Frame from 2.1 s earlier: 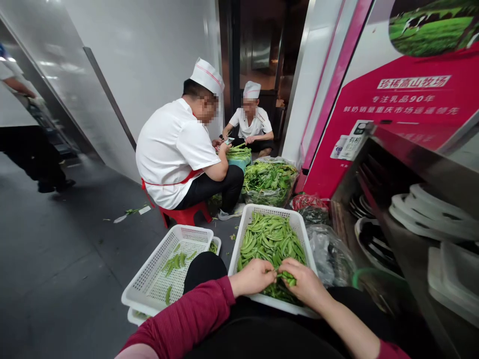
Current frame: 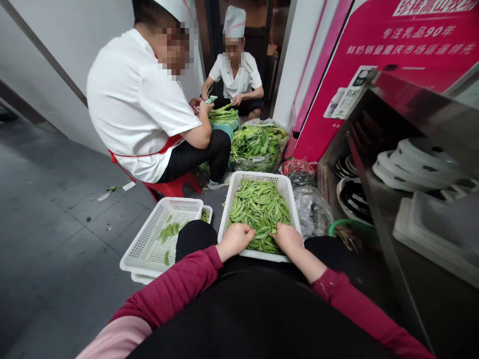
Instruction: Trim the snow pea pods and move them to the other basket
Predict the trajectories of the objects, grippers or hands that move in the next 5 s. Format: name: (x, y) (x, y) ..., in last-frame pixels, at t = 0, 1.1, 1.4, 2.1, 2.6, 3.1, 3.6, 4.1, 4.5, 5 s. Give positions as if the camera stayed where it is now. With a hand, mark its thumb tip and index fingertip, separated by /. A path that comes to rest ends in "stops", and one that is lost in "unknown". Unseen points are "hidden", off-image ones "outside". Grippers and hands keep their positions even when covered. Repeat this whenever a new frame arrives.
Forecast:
handful of green snow pea pods: (275, 232) (301, 226) (297, 227) (281, 231) (267, 236) (272, 236) (275, 235) (288, 232) (283, 236) (275, 243)
left hand: (256, 231)/(248, 242) (246, 233)/(249, 239) (263, 239)/(269, 244) (254, 230)/(254, 240) (252, 240)/(247, 247) (258, 243)/(259, 248) (260, 234)/(262, 242) (253, 242)/(256, 247) (266, 239)/(269, 248) (258, 236)/(259, 243)
right hand: (272, 233)/(276, 231) (287, 226)/(289, 224) (284, 228)/(285, 226) (279, 218)/(277, 218) (268, 237)/(263, 239) (269, 238)/(265, 234) (271, 236)/(267, 231) (282, 225)/(283, 218) (280, 226)/(279, 220) (271, 233)/(270, 227)

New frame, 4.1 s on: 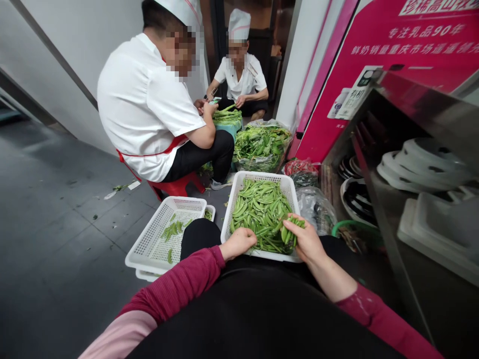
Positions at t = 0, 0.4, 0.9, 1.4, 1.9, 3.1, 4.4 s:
handful of green snow pea pods: (290, 230) (286, 234) (277, 241) (246, 214) hidden hidden hidden
left hand: (256, 240)/(258, 245) (269, 237)/(272, 246) (261, 234)/(262, 241) (258, 254)/(257, 257) (250, 247)/(250, 255) (271, 235)/(270, 239) (265, 233)/(267, 229)
right hand: (284, 223)/(286, 216) (283, 225)/(282, 219) (274, 231)/(272, 226) (237, 206)/(236, 203) (173, 205)/(179, 203) (275, 220)/(276, 216) (280, 238)/(277, 243)

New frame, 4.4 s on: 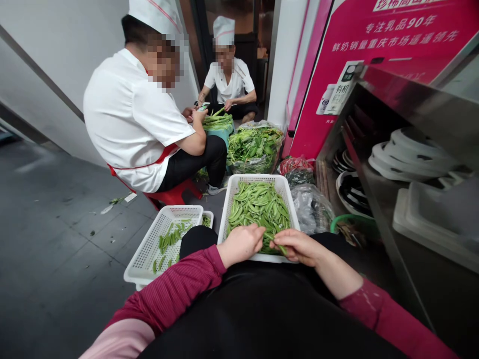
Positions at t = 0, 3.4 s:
left hand: (260, 238)/(263, 233) (264, 254)/(265, 255)
right hand: (275, 241)/(273, 247) (268, 256)/(267, 251)

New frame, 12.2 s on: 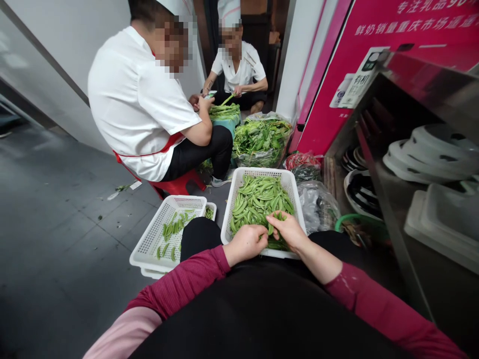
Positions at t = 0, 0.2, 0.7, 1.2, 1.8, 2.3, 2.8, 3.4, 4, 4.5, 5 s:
handful of green snow pea pods: (277, 222) (279, 230) (278, 228) (285, 217) (287, 223) (288, 230) (290, 231) (283, 241) (291, 228) (280, 227) (310, 207)
small clump of pea trimmings: hidden hidden hidden (242, 229) hidden hidden (251, 248) (252, 252) hidden hidden hidden
left hand: (267, 237)/(268, 243) (250, 219)/(253, 222) (265, 239)/(263, 241) (248, 215)/(247, 224) (249, 238)/(255, 237) (263, 239)/(269, 240) (262, 235)/(267, 245) (260, 242)/(262, 246) (273, 235)/(278, 242) (266, 228)/(263, 235) (246, 220)/(252, 224)
right hand: (267, 217)/(270, 220) (268, 226)/(268, 228) (270, 237)/(270, 236) (276, 217)/(275, 218) (280, 233)/(275, 235) (283, 233)/(281, 231) (281, 235)/(280, 232) (273, 243)/(272, 240) (279, 224)/(282, 229) (278, 225)/(277, 227) (299, 207)/(300, 207)

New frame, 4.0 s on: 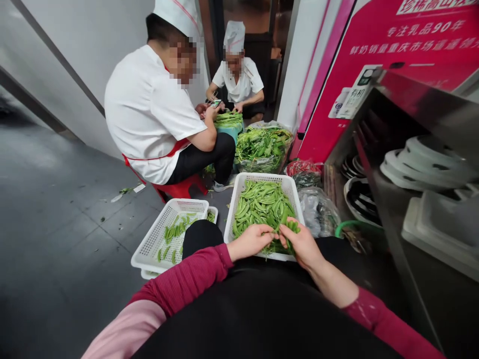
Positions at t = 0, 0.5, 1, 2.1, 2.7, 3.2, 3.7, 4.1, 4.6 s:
handful of green snow pea pods: (291, 230) (281, 229) (309, 211) (290, 225) (283, 231) (291, 225) (281, 233) (312, 227) (392, 213)
small clump of pea trimmings: hidden hidden hidden hidden (260, 241) (265, 233) (269, 225) (272, 219) (347, 197)
left hand: (274, 236)/(278, 243) (267, 230)/(264, 236) (248, 223)/(253, 227) (269, 229)/(271, 234) (267, 234)/(271, 238) (263, 231)/(271, 232) (265, 239)/(263, 245) (273, 220)/(275, 227) (344, 186)/(332, 187)
right hand: (280, 226)/(283, 231) (279, 228)/(278, 229) (299, 211)/(300, 211) (283, 231)/(285, 228) (272, 229)/(273, 225) (284, 219)/(287, 215) (281, 229)/(272, 223) (314, 210)/(312, 215) (407, 200)/(401, 204)

